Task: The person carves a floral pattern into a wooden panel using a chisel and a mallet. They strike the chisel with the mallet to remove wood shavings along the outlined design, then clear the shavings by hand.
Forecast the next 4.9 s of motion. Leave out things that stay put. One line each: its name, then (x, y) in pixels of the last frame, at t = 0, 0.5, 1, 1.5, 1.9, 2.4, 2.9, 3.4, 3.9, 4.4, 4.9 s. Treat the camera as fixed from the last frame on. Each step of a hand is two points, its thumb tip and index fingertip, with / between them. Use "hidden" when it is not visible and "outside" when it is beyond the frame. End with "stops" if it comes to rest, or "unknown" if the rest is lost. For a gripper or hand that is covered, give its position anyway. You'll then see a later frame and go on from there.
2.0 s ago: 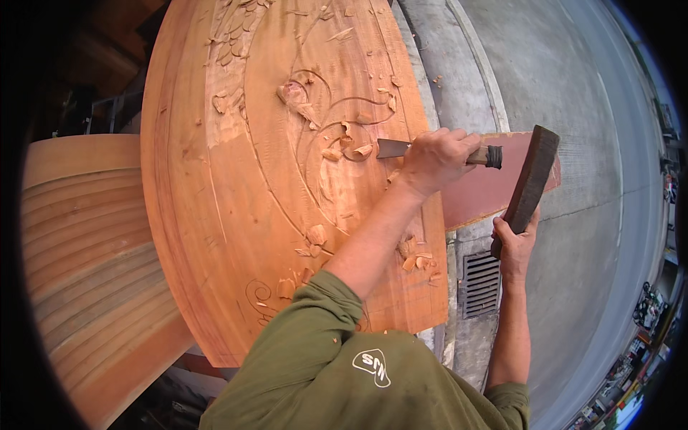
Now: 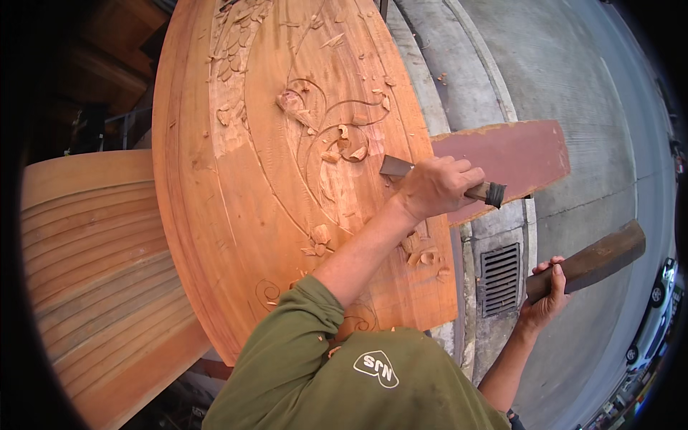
wide steel chisel with wooden handle: (443, 181) (443, 177) (436, 173) (431, 172) (430, 173) (424, 181) (434, 221) (436, 196) (428, 194) (423, 196) (423, 199)
dark wooden block mallet: (587, 266) (534, 239) (502, 212) (533, 221) (527, 233) (484, 226) (493, 253) (556, 274) (488, 234) (506, 243) (518, 281)
left hand: (474, 191)/(468, 181) (477, 190)/(466, 179) (474, 183)/(460, 174) (468, 183)/(454, 174) (464, 189)/(452, 175) (460, 200)/(444, 186) (465, 226)/(448, 225) (471, 213)/(453, 201) (465, 217)/(448, 202) (456, 214)/(438, 201) (450, 221)/(434, 206)
right hand: (552, 269)/(557, 260) (498, 246)/(523, 230) (473, 246)/(514, 211) (493, 244)/(527, 220) (475, 249)/(506, 226) (446, 257)/(496, 229) (452, 282)/(498, 252) (510, 270)/(533, 255) (450, 267)/(492, 238) (465, 271)/(507, 247) (459, 278)/(505, 261)

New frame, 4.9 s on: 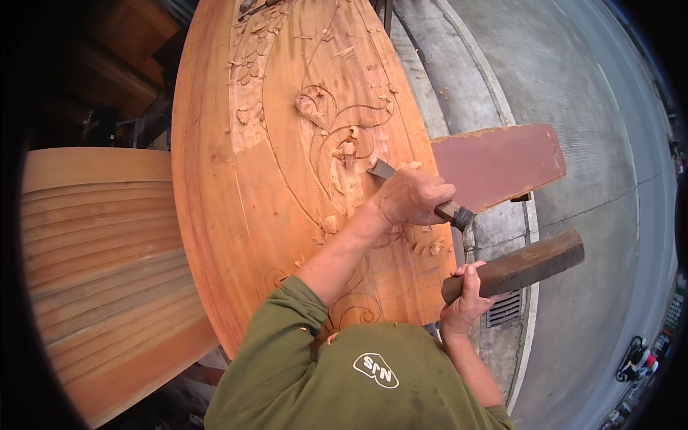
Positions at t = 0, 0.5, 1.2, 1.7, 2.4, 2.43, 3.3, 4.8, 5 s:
wide steel chisel with wooden handle: (421, 193) (412, 196) (408, 204) (431, 181) (430, 176) (430, 176) (428, 169) (242, 258) (247, 269)
dark wooden block mallet: (516, 269) (469, 234) (500, 259) (560, 253) (499, 204) (499, 204) (531, 216) (473, 243) (479, 242)
left hand: (447, 213)/(432, 198) (441, 213)/(421, 197) (449, 208)/(430, 201) (463, 194)/(446, 184) (466, 184)/(448, 179) (465, 185)/(447, 179) (462, 177)/(444, 169) (263, 236)/(241, 218) (266, 243)/(245, 233)
right hand: (459, 267)/(502, 251) (428, 265)/(478, 239) (449, 279)/(473, 261) (505, 257)/(518, 242) (471, 246)/(504, 223) (467, 247)/(507, 219) (477, 230)/(505, 214) (445, 266)/(459, 249) (449, 264)/(463, 245)

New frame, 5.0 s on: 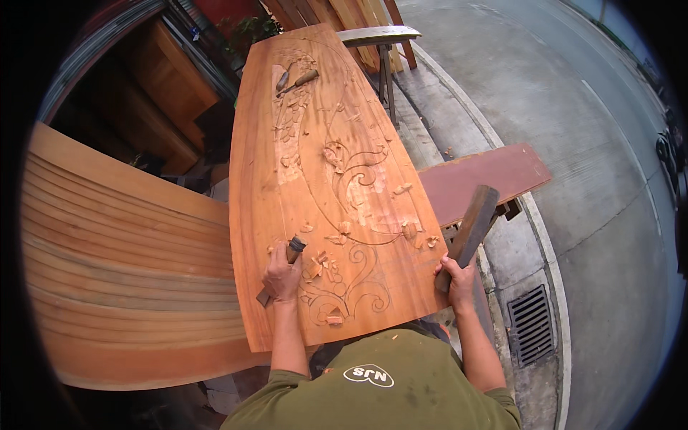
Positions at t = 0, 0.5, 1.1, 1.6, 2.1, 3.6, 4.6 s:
wide steel chisel with wooden handle: (282, 272) (291, 269) (295, 267) (298, 265) (293, 267) (390, 249) (416, 257)
dark wooden block mallet: (469, 236) (476, 236) (483, 237) (481, 233) (477, 235) (478, 238) (502, 239)
left hand: (300, 252)/(284, 242) (309, 253)/(297, 244) (316, 253)/(303, 245) (324, 255)/(310, 244) (317, 256)/(307, 250) (403, 244)/(409, 235) (440, 258)/(440, 236)
right hand: (446, 257)/(457, 243) (456, 252)/(456, 251) (465, 245)/(466, 244) (461, 243)/(463, 241) (455, 246)/(465, 237) (453, 251)/(458, 246) (486, 256)/(489, 253)

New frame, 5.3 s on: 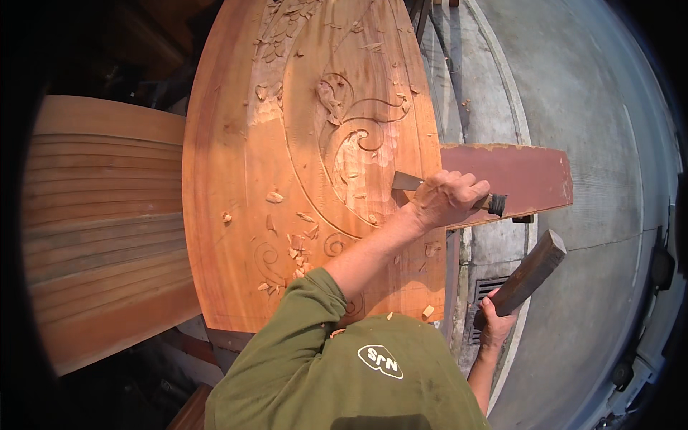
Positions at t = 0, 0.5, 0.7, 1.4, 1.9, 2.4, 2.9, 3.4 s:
wide steel chisel with wooden handle: (449, 192) (446, 181) (445, 179) (443, 176) (442, 172) (436, 170) stops
dark wooden block mallet: (523, 279) (505, 212) (549, 222) (552, 221) (546, 224) (497, 206) (530, 211) (563, 231)
left hand: (479, 197)/(473, 192) (478, 186)/(467, 179) (478, 183)/(465, 177) (470, 177)/(463, 172) (470, 169)/(462, 167) (466, 169)/(454, 165) (461, 169)/(452, 164) (460, 167)/(455, 166)
right hand: (489, 300)/(506, 287) (483, 248)/(513, 214) (519, 232)/(526, 225) (517, 234)/(530, 223) (514, 228)/(523, 219) (478, 239)/(503, 202) (504, 239)/(526, 210) (518, 227)/(537, 215)

